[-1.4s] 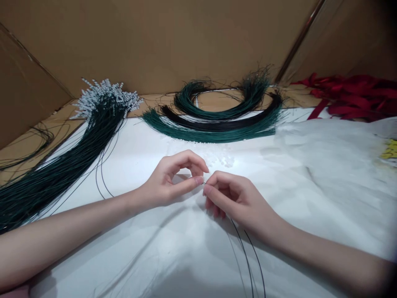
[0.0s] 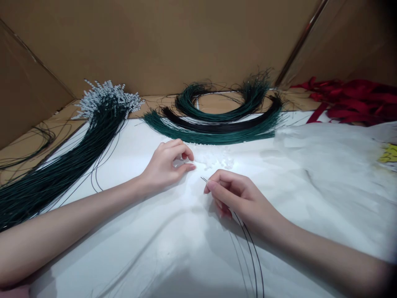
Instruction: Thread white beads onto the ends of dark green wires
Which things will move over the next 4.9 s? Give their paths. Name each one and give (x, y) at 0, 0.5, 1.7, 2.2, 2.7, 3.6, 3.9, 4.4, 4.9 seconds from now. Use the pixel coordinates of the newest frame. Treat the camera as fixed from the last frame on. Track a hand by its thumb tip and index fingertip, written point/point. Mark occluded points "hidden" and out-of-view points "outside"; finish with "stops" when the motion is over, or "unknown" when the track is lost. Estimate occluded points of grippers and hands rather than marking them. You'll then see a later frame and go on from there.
pair of dark green wires: (244, 230) (246, 230) (246, 233) (247, 235) (247, 235) (250, 238) stops
small white bead: hidden (186, 166) (201, 183) (201, 184) (201, 183) (202, 187) stops
left hand: (195, 165)/(192, 162) (184, 167)/(181, 167) (203, 181)/(201, 178) (202, 183)/(203, 180) (203, 182)/(202, 173) (205, 187)/(203, 174) (205, 188)/(203, 174) (206, 188)/(204, 175) (204, 189)/(204, 178)
right hand: (206, 182)/(210, 196) (206, 181)/(209, 195) (205, 183)/(209, 195) (205, 182)/(209, 194) (206, 184)/(211, 196) (208, 189)/(212, 199) stops

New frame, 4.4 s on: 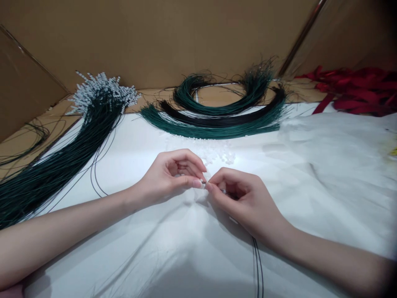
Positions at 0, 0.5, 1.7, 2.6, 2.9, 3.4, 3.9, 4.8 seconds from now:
left hand: (206, 185)/(204, 172) (205, 186)/(203, 175) (207, 186)/(204, 181) (204, 188)/(202, 181) (206, 189)/(201, 181) (205, 190)/(204, 177) stops

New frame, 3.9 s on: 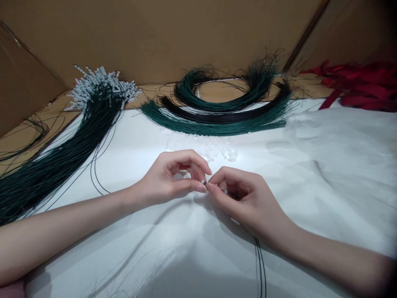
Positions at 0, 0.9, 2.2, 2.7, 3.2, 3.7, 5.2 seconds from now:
small white bead: (205, 185) (205, 185) (206, 184) (211, 186) (216, 187) (215, 187) hidden
left hand: (207, 192)/(209, 177) (209, 189)/(209, 175) (206, 182)/(210, 169) (206, 185)/(209, 174) (205, 188)/(208, 175) (205, 186)/(207, 172) (194, 156)/(197, 154)
right hand: (210, 190)/(212, 199) (210, 189)/(213, 199) (211, 184)/(216, 196) (210, 189)/(215, 196) (214, 196)/(211, 192) (227, 191)/(212, 187) (206, 185)/(214, 198)

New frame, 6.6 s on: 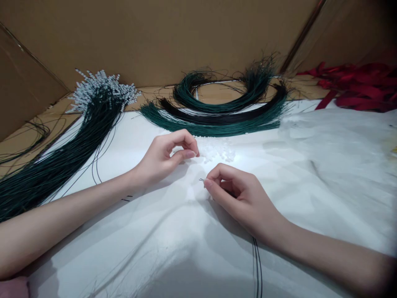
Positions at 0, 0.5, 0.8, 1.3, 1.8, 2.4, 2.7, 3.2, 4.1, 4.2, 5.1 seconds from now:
pair of dark green wires: (254, 240) (253, 236) (253, 237) (253, 238) (254, 238) (254, 240) (255, 241) (257, 242) (258, 244) stops
small white bead: (196, 156) (202, 176) (201, 179) (202, 180) (202, 179) (202, 182) stops
left hand: (194, 152)/(196, 155) (202, 179)/(202, 165) (204, 182)/(203, 166) (204, 182)/(205, 168) (204, 181)/(204, 164) (203, 185)/(205, 164) (203, 185)/(206, 163) (202, 186)/(205, 164) (204, 188)/(206, 167) stops

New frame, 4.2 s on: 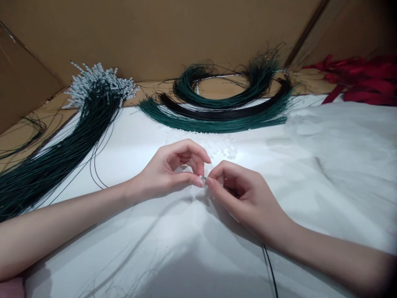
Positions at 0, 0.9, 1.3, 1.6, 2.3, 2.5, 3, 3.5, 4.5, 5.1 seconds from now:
left hand: (205, 186)/(207, 164) (206, 188)/(208, 165) (206, 188)/(208, 164) (206, 188)/(208, 163) (206, 188)/(209, 166) (206, 187)/(209, 166) (206, 188)/(212, 169) (202, 180)/(209, 166) (196, 154)/(197, 152) (203, 154)/(201, 154)

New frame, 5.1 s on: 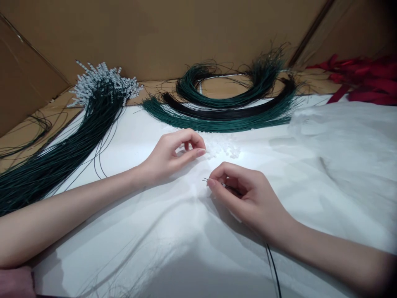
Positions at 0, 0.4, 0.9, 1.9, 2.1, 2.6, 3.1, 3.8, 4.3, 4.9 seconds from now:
small white bead: (206, 151) (207, 165) (206, 174) (205, 177) (205, 178) (205, 177) (205, 178) (209, 179) hidden hidden
left hand: (206, 153)/(203, 153) (209, 168)/(205, 162) (208, 180)/(206, 163) (207, 182)/(208, 167) (207, 184)/(208, 169) (206, 185)/(207, 168) (209, 186)/(208, 169) (208, 182)/(210, 173) (210, 184)/(210, 168) (209, 182)/(209, 163)
right hand: (212, 183)/(215, 193) (213, 179)/(215, 190) (211, 174)/(215, 185) (211, 180)/(212, 191) (211, 181)/(212, 191) (211, 180)/(212, 192) (209, 181)/(210, 192) (208, 179)/(218, 181) (209, 179)/(214, 178) (211, 176)/(213, 182)

